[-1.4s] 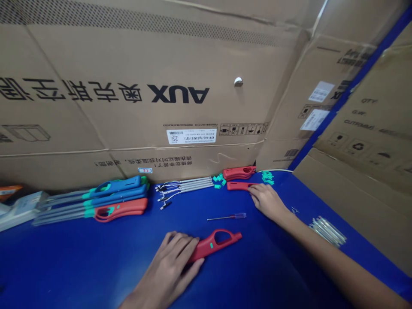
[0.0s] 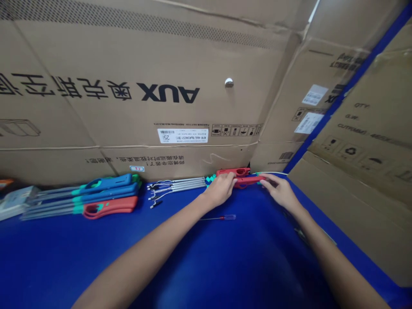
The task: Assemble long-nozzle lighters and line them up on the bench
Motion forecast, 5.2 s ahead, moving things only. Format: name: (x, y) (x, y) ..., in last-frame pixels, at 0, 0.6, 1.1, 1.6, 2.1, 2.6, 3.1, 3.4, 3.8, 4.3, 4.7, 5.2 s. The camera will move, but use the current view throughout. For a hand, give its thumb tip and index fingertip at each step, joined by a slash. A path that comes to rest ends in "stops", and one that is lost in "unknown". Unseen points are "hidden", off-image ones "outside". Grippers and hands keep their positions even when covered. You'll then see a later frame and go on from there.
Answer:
small screwdriver with purple handle: (223, 218) (223, 218) (223, 218) (223, 218) (223, 218) (220, 220) (220, 216) (226, 216) (235, 229) (215, 225) (211, 235) (207, 242)
red long-nozzle lighter body: (111, 207) (111, 207) (111, 207) (111, 207) (111, 207) (110, 209) (109, 207) (154, 229) (177, 253) (178, 255) stops
green lighter trigger: hidden hidden hidden hidden hidden hidden hidden (134, 239) (165, 257) (166, 259) stops
left hand: (236, 181)/(235, 181) (229, 188)/(226, 184) (227, 187)/(227, 183) (227, 189)/(225, 183) (228, 193)/(224, 185) (98, 217)/(98, 210) (93, 218)/(93, 218) (128, 236)/(136, 236) (155, 257)/(167, 256) (155, 259)/(168, 259) (154, 260)/(170, 258) (153, 261)/(170, 260)
right hand: (261, 181)/(256, 176) (253, 180)/(249, 179) (253, 180)/(248, 179) (252, 180)/(248, 178) (259, 179)/(254, 176) (223, 221)/(220, 214) (221, 219)/(218, 219) (224, 218)/(221, 218) (219, 231)/(222, 238) (199, 227)/(209, 234) (191, 237)/(209, 244) (195, 242)/(192, 231)

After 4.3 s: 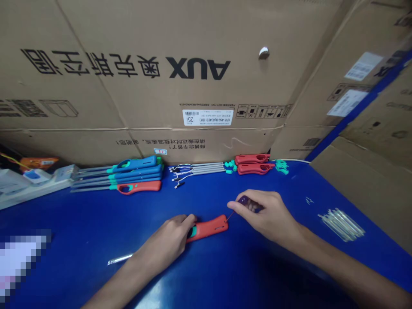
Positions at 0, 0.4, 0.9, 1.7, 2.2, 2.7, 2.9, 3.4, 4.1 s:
small screwdriver with purple handle: (242, 203) (238, 212) (234, 218) (228, 228) hidden hidden hidden hidden hidden
red long-nozzle lighter body: (203, 228) (204, 230) (204, 231) (205, 238) stops
metal nozzle tube with wires: (121, 258) (122, 260) (122, 263) (139, 233) (148, 225) (145, 231) stops
left hand: (185, 229)/(195, 231) (184, 231)/(197, 230) (183, 231)/(197, 232) (186, 229)/(195, 230) (230, 250)/(233, 235) (228, 244)/(233, 233) (230, 246)/(233, 233) (230, 245)/(230, 234) (231, 246)/(230, 236)
right hand: (230, 203)/(238, 210) (222, 211)/(239, 219) (225, 216)/(220, 207) (220, 214)/(221, 208) (232, 239)/(224, 235) (224, 233)/(222, 231) (231, 235)/(224, 236) (237, 236)/(228, 238) (238, 233)/(230, 237)

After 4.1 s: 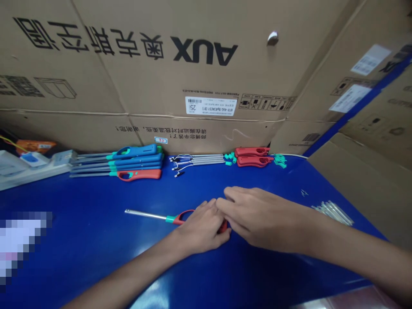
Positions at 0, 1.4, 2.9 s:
small screwdriver with purple handle: hidden (253, 188) (273, 212)
red long-nozzle lighter body: (202, 221) (196, 219) (215, 221)
left hand: (228, 231)/(228, 222) (227, 220)/(223, 224) (233, 207)/(232, 213)
right hand: (237, 216)/(229, 220) (249, 188)/(253, 188) (266, 206)/(260, 208)

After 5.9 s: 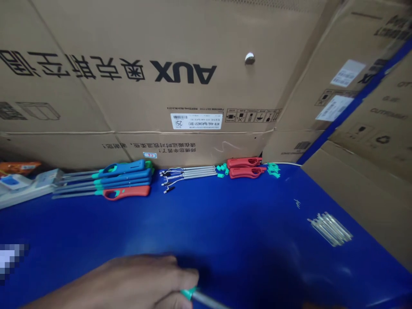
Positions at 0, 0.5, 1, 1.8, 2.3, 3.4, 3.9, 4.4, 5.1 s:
small screwdriver with purple handle: hidden (316, 263) (275, 247) (204, 235) (198, 247) (232, 202) (235, 203) (225, 213) (210, 229)
red long-nozzle lighter body: hidden (296, 259) (265, 244) (206, 237) (202, 239) (205, 242) (205, 241) (206, 241) (197, 243)
red lighter cover half: hidden hidden hidden hidden hidden (232, 211) (243, 214) stops
green nozzle collar: (188, 293) (208, 182) hidden hidden hidden hidden hidden hidden hidden
green lighter trigger: hidden hidden (264, 241) hidden hidden (218, 216) (224, 204) hidden hidden
clear gas tank: hidden hidden hidden hidden hidden (217, 237) (216, 236) (217, 236) (205, 234)
metal nozzle tube with wires: (210, 301) (250, 222) (220, 221) (174, 239) (175, 247) (170, 243) (171, 243) (170, 245) (164, 238)
left hand: (191, 294)/(187, 293) (208, 188)/(210, 185) (213, 195)/(214, 186) (186, 241)/(187, 243) (181, 254)/(183, 244) (174, 248)/(180, 241) (176, 246)/(182, 244) (175, 243)/(184, 244) (169, 239)/(174, 241)

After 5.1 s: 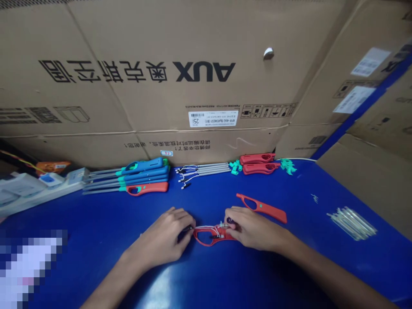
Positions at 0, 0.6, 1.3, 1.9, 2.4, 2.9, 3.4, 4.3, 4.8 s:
small screwdriver with purple handle: (230, 221) (227, 237) (359, 237) (357, 228) (231, 229) (226, 234) (225, 233) (245, 216) (207, 203)
red long-nozzle lighter body: (219, 234) (216, 235) (222, 231) (221, 232) (219, 234) (215, 233) (213, 223) (218, 230) (218, 230)
clear gas tank: (225, 226) (218, 231) (339, 224) (342, 220) hidden hidden hidden hidden hidden
metal nozzle tube with wires: (187, 229) (158, 233) (155, 242) (183, 234) (181, 235) (182, 225) (186, 221) (169, 198) (190, 201)
left hand: (192, 230)/(197, 232) (208, 233)/(207, 242) (211, 235)/(218, 236) (194, 226)/(196, 223) (182, 237)/(185, 238) (181, 229)/(183, 229) (185, 224)/(187, 226) (171, 198)/(167, 197) (195, 201)/(192, 198)
right hand: (230, 228)/(234, 230) (227, 236)/(223, 241) (333, 228)/(338, 233) (334, 219)/(343, 227) (227, 239)/(237, 238) (224, 235)/(230, 240) (217, 234)/(225, 241) (227, 216)/(244, 225) (207, 201)/(206, 207)

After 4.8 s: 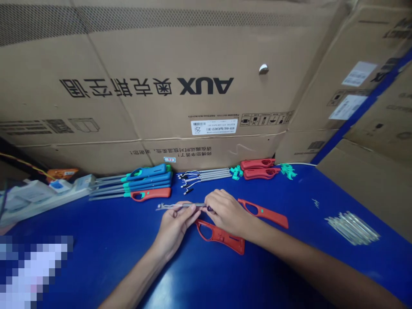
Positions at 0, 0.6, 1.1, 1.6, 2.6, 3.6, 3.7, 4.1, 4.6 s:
small screwdriver with purple handle: (210, 209) (219, 186) (215, 179) (215, 183) (217, 183) (217, 179) (218, 180) (218, 176) (253, 188)
metal nozzle tube with wires: (193, 207) (204, 190) (202, 181) (202, 188) (208, 187) (206, 181) (206, 181) (205, 180) (209, 180)
left hand: (198, 207)/(195, 204) (195, 210)/(193, 213) (188, 213)/(190, 216) (189, 216)/(192, 219) (201, 183)/(201, 175) (189, 196)/(192, 190) (188, 204)/(192, 198) (189, 216)/(193, 211) (195, 233)/(200, 228)
right hand: (210, 207)/(208, 213) (219, 185)/(218, 189) (215, 180)/(214, 182) (218, 185)/(216, 190) (216, 186)/(217, 189) (217, 181)/(217, 185) (217, 182)/(217, 186) (213, 181)/(218, 182) (244, 202)/(254, 197)

